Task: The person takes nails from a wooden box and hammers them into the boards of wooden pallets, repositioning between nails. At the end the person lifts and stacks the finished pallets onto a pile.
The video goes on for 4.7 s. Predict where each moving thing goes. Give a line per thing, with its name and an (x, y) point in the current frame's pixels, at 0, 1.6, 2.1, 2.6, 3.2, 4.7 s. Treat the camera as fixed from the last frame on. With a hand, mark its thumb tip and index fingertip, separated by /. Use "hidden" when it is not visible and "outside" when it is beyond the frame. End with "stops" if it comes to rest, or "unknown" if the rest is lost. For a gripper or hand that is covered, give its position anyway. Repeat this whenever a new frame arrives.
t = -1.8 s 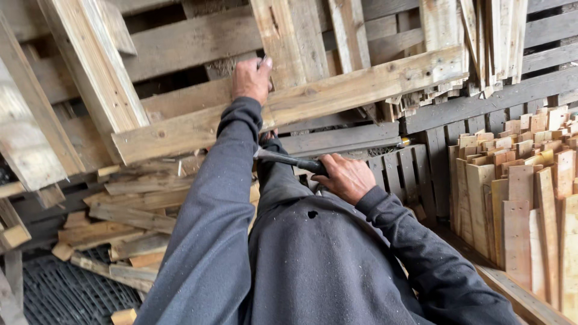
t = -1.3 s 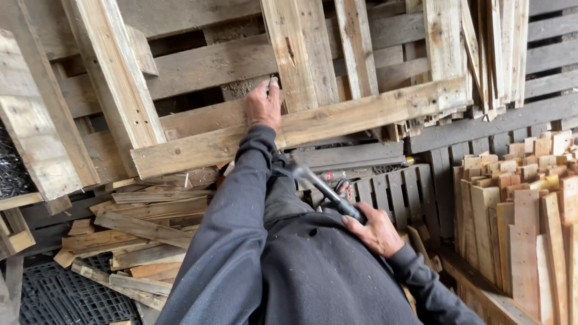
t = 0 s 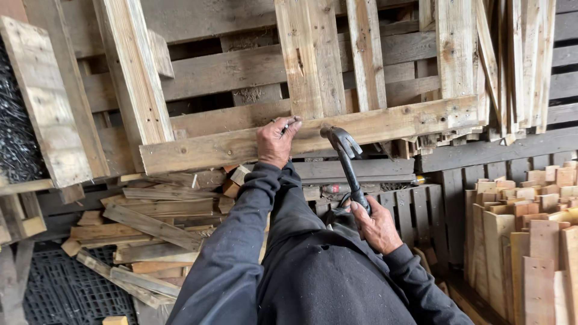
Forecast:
claw hammer with black grip: (350, 176) (470, 206) (435, 179) (415, 165) (366, 181) (374, 34)
handful of dark nails: (287, 126) (269, 106) (267, 102) (262, 99) (275, 121) hidden
left hand: (299, 124)/(297, 118) (272, 98)/(270, 97) (269, 97)/(265, 89) (267, 98)/(259, 90) (281, 112)/(280, 117) outside
right hand: (352, 204)/(353, 209) (408, 227)/(391, 195) (378, 179)/(375, 178) (380, 170)/(383, 169) (371, 206)/(376, 204) outside

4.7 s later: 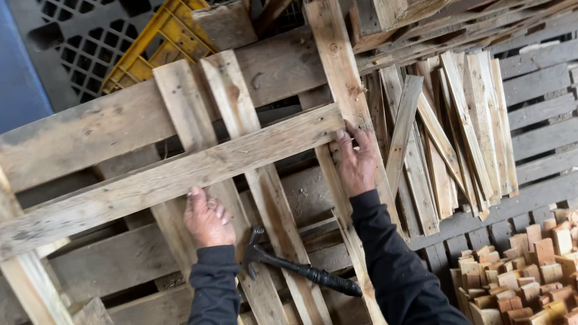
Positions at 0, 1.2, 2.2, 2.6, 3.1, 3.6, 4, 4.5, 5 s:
claw hammer with black grip: (294, 268) (294, 268) (294, 268) (294, 268) (294, 268) (294, 268) (294, 268) (294, 268) (298, 253)
handful of dark nails: hidden hidden hidden hidden hidden hidden (309, 146) (286, 215) (271, 236)
long pale weathered plank with a dark knot at one end: (176, 176) (213, 155) (207, 157) (195, 164) (176, 167) (180, 163) (182, 165) (175, 168) (175, 168)
left hand: (194, 190)/(203, 197) (313, 140)/(299, 116) (320, 159)/(305, 117) (318, 162)/(299, 121) (327, 139)/(310, 109) (329, 136)/(313, 108) (307, 117)/(312, 126) (280, 195)/(286, 188) (268, 219)/(270, 215)
right hand: (343, 134)/(348, 123) (327, 160)/(344, 145) (337, 154)/(342, 137) (338, 152)/(343, 136) (343, 134)/(346, 122) (345, 130)/(350, 118) (352, 131)/(357, 118) (329, 270)/(321, 255) (318, 266)/(321, 242)

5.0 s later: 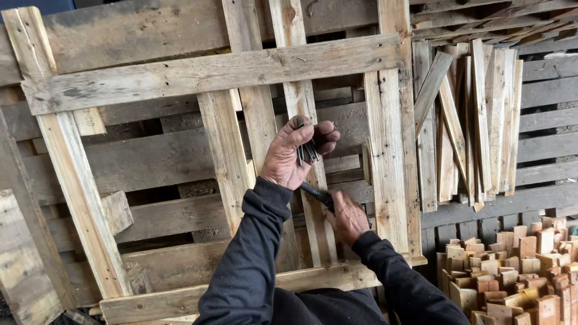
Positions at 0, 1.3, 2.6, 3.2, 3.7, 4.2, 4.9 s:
claw hammer with black grip: (312, 191) (402, 126) outside outside (553, 64) (450, 101) (215, 120)
handful of dark nails: (306, 147) (358, 54) (332, 38) (327, 36) (330, 29) (226, 75) (85, 136)
left hand: (307, 129)/(308, 128) (380, 56)/(378, 52) (340, 29)/(341, 19) (337, 31)/(335, 27) (329, 18)/(338, 18) outside/(349, 2) (80, 115)/(96, 126)
right hand: (325, 212)/(333, 190) (391, 159)/(388, 164) (520, 127)/(495, 133) outside (478, 127)/(467, 126) (437, 140)/(429, 149) (237, 143)/(243, 146)

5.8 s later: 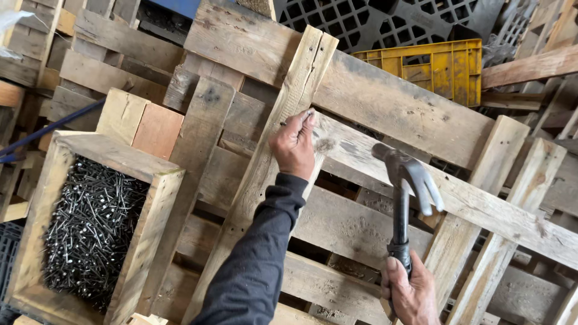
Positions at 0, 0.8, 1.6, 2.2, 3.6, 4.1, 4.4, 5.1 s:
claw hammer with black grip: (401, 226) (405, 172) (420, 185) (426, 198) (416, 186) (371, 139) (376, 139) (383, 140)
handful of dark nails: (285, 125) (297, 125) (279, 142) (293, 136) (288, 152) (298, 148) (297, 151) (296, 153)
left hand: (312, 115)/(310, 108) (321, 123)/(321, 116) (297, 129)/(297, 125) (309, 131)/(314, 132) (317, 150)/(311, 150) (325, 146)/(319, 145) (324, 148)/(319, 147) (322, 150)/(318, 150)
right hand: (391, 259)/(389, 262) (405, 214)/(398, 215) (414, 221)/(404, 222) (441, 224)/(421, 243) (426, 223)/(438, 237) (400, 165)/(427, 173) (402, 161)/(433, 171) (414, 164)/(444, 172)

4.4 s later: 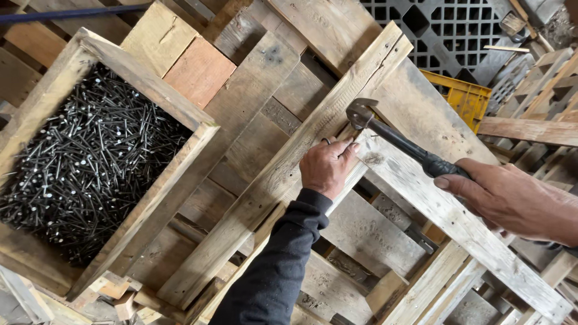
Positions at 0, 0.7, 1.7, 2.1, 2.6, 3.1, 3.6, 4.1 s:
claw hammer with black grip: (415, 153) (415, 156) (419, 153) (443, 174) (426, 184) (427, 205) (484, 270) (517, 302)
handful of dark nails: (328, 142) (326, 143) (324, 142) (318, 142) (310, 141) (295, 137) hidden hidden
left hand: (358, 147)/(351, 144) (355, 148)/(348, 146) (355, 147)/(349, 143) (349, 148)/(343, 147) (344, 146)/(339, 143) (322, 138)/(318, 131) (306, 127)/(300, 122) (297, 119)/(296, 116)
right hand: (438, 181)/(460, 198) (442, 186)/(461, 200) (442, 177)/(461, 196) (452, 181)/(443, 207) (441, 179)/(428, 213) (437, 230)/(411, 238) (486, 289)/(462, 293) (517, 309)/(494, 318)

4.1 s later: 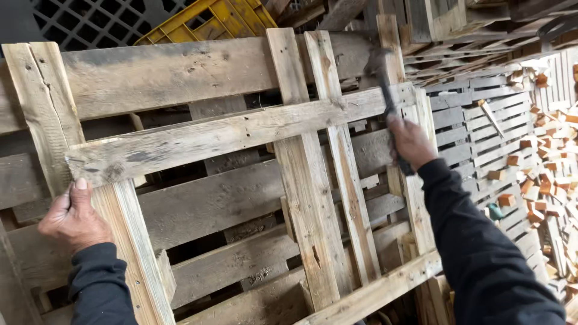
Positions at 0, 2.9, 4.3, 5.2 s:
claw hammer with black grip: (391, 108) (347, 254) (252, 191) (287, 137)
handful of dark nails: hidden hidden (104, 194) (115, 176)
left hand: (81, 184)/(79, 181) (96, 159)/(87, 155) (130, 169)/(121, 165) (130, 155)/(131, 153)
right hand: (393, 114)/(392, 134) (360, 271)/(362, 272) (261, 215)/(267, 217) (233, 168)/(230, 162)

